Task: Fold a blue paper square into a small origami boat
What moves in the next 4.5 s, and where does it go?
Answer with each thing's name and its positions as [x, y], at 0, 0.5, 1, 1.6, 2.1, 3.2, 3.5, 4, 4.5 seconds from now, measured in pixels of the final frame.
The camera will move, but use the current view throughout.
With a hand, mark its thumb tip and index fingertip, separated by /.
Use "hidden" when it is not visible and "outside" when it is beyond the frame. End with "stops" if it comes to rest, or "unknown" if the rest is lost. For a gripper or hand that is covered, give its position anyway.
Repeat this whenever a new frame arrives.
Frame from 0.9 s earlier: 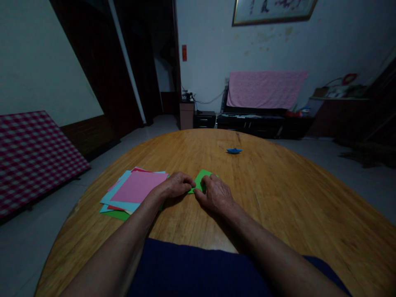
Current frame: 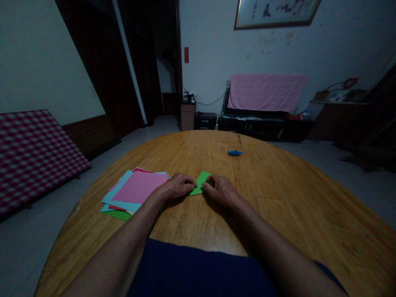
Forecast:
folded green paper: [202, 182] [202, 181] [205, 182] [207, 182] [208, 183] [208, 189] [206, 188] stops
left hand: [192, 189]/[195, 191] [195, 194]/[196, 191] [195, 194]/[195, 191] [194, 194]/[195, 190] [193, 189]/[195, 188] [203, 191]/[204, 185] [202, 192]/[204, 185] [200, 193]/[204, 187] [199, 194]/[205, 187]
right hand: [204, 185]/[206, 187] [200, 192]/[205, 185] [209, 190]/[214, 190] [221, 177]/[219, 177] [218, 181]/[217, 171] [220, 195]/[214, 193] [217, 198]/[212, 200] [213, 194]/[216, 201] [211, 189]/[211, 192]

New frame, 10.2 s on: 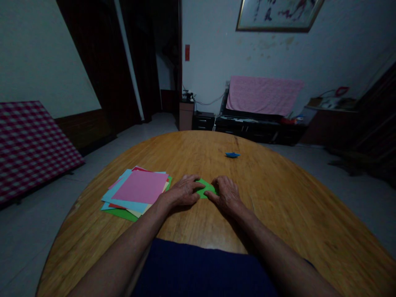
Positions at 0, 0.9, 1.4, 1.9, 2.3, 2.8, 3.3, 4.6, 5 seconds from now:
folded green paper: [206, 188] [203, 187] [202, 194] [201, 194] [202, 190] [202, 192] [202, 193] [197, 191] [197, 191]
left hand: [198, 195]/[206, 188] [198, 194]/[201, 192] [195, 185]/[196, 187] [198, 189]/[197, 186] [199, 183]/[198, 186] [200, 184]/[197, 186] [200, 183]/[198, 185] [196, 181]/[192, 184] [196, 181]/[191, 184]
right hand: [208, 190]/[213, 186] [211, 189]/[203, 186] [209, 188]/[202, 184] [211, 191]/[205, 186] [207, 184]/[206, 183] [204, 182]/[210, 191] [204, 184]/[205, 189] [207, 189]/[200, 183] [206, 192]/[199, 182]

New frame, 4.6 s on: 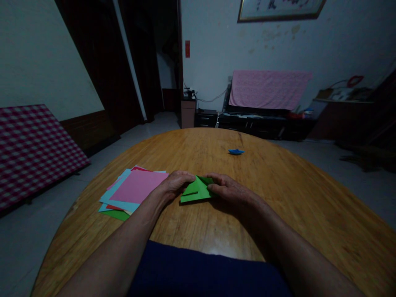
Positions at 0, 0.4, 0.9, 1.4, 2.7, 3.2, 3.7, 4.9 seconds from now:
left hand: [197, 180]/[192, 183] [196, 180]/[191, 183] [196, 181]/[193, 182] [197, 182]/[194, 184] [199, 188]/[199, 181] [199, 196]/[200, 202] [194, 203]/[200, 207] [189, 195]/[198, 196]
right hand: [208, 189]/[201, 182] [207, 192]/[200, 181] [208, 187]/[203, 188] [206, 177]/[209, 190] [208, 189]/[207, 191] [211, 200]/[206, 199] [213, 200]/[207, 199] [212, 197]/[201, 191]

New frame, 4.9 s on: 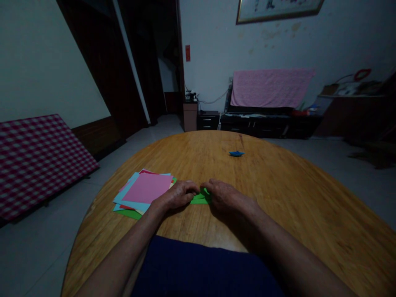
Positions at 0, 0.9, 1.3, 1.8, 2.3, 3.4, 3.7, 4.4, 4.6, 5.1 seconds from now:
right hand: [213, 197]/[203, 192] [206, 196]/[207, 201] [207, 196]/[206, 201] [212, 197]/[205, 199] [213, 198]/[205, 201] [213, 190]/[206, 189] stops

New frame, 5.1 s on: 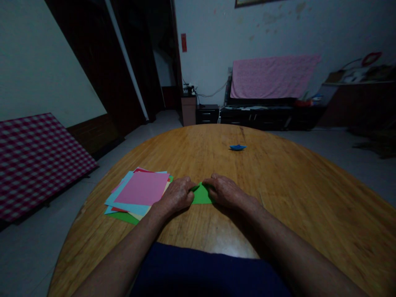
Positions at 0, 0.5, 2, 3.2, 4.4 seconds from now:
right hand: [211, 189]/[204, 188] [211, 190]/[204, 188] [211, 190]/[201, 186] [210, 190]/[200, 185] [203, 199]/[201, 185]

